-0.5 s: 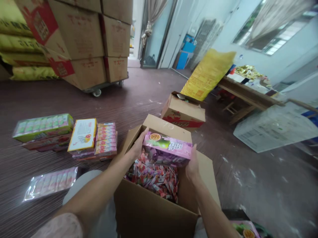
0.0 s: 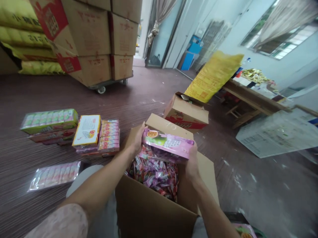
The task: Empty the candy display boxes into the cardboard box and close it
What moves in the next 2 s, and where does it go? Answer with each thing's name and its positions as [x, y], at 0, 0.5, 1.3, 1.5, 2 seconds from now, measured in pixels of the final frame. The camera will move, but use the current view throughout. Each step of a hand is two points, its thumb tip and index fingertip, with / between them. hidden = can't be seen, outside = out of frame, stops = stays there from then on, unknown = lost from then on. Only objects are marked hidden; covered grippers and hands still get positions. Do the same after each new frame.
pink passion fruit candy box: [168, 145] [165, 142] [176, 149] [183, 151] [187, 150]
left hand: [148, 125]/[152, 124] [139, 120]/[150, 121] unknown

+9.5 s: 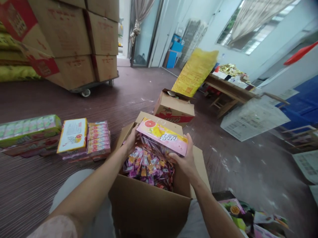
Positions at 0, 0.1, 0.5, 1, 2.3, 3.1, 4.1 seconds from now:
pink and yellow grapefruit candy box: [162, 136] [164, 136] [167, 135] [168, 137] [254, 230] hidden hidden
pink and yellow grapefruit candy box: [98, 138] [98, 138] [98, 138] [98, 138] [98, 138] [98, 138] [104, 129]
left hand: [141, 124]/[147, 133] [140, 123]/[147, 133] [140, 123]/[149, 131] [136, 120]/[147, 127] [140, 164]/[130, 150] [154, 148]/[151, 142] [105, 131]/[99, 127]
right hand: [173, 151]/[190, 135] [174, 150]/[191, 134] [181, 145]/[190, 135] [174, 150]/[192, 135] [208, 181]/[223, 174] [183, 152]/[182, 152] [181, 152]/[178, 152]

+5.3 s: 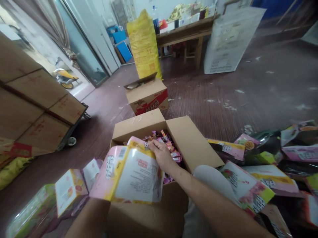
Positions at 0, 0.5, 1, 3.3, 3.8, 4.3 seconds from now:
pink and yellow grapefruit candy box: [128, 174] [126, 156] [125, 143] hidden hidden hidden
pink passion fruit candy box: [92, 173] [92, 173] [92, 173] hidden [98, 171] [95, 157]

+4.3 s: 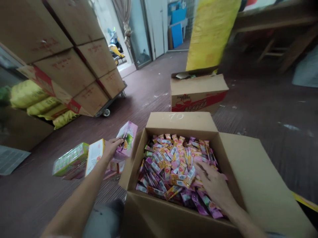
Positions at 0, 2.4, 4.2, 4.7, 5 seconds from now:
pink passion fruit candy box: [126, 139] [172, 155] [189, 158] [192, 143] [233, 135]
right hand: [195, 165]/[191, 164] [180, 186]/[204, 145] [253, 148]/[222, 140] [232, 155]/[217, 165] [233, 162]/[228, 174]

